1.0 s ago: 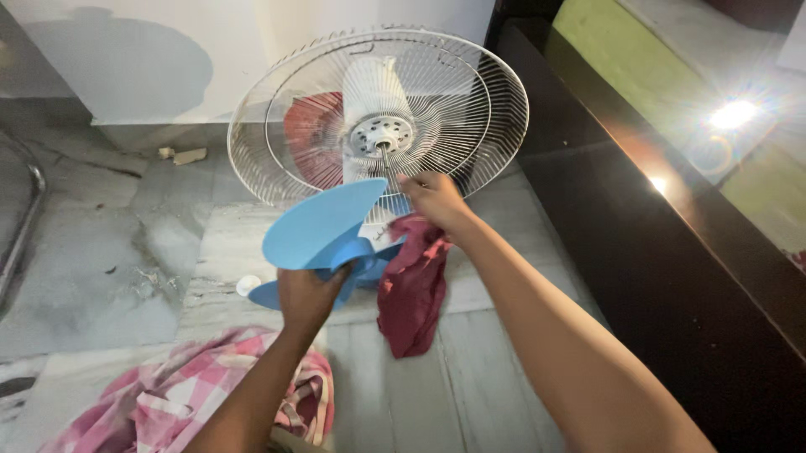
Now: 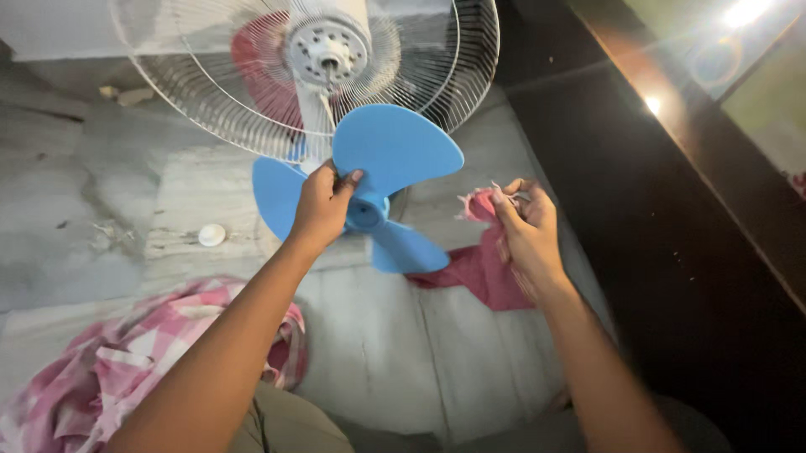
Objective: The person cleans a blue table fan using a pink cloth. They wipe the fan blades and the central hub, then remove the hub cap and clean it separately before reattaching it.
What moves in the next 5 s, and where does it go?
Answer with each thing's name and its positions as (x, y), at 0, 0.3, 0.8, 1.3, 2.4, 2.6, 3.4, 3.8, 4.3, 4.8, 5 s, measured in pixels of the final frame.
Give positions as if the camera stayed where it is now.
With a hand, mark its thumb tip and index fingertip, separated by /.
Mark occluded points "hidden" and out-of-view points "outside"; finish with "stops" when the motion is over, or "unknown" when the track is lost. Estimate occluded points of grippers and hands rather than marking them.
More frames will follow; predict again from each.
blue three-blade fan propeller: (365, 201) (373, 222) (410, 257) (424, 267) (426, 271) (429, 276) (401, 244) (394, 234) (404, 230) (411, 245) (414, 248)
dark pink cleaning cloth: (489, 262) (466, 255) (508, 269) (452, 258) (451, 263) (472, 262) (476, 247) (461, 235) (438, 214) (413, 223) (421, 227)
left hand: (361, 171)/(352, 171) (380, 188)/(365, 167) (417, 229)/(411, 209) (440, 236)/(433, 225) (441, 240)/(434, 228) (447, 243)/(436, 233) (388, 205)/(387, 217) (368, 195)/(371, 209) (370, 201)/(377, 211) (375, 213)/(385, 218) (377, 216)/(384, 228)
right hand: (497, 196)/(503, 199) (469, 196)/(484, 202) (437, 224)/(438, 202) (451, 227)/(450, 207) (461, 236)/(447, 198) (488, 217)/(483, 183) (494, 215)/(494, 188) (472, 219)/(464, 202) (448, 225)/(448, 211) (435, 245)/(419, 230) (443, 240)/(431, 233)

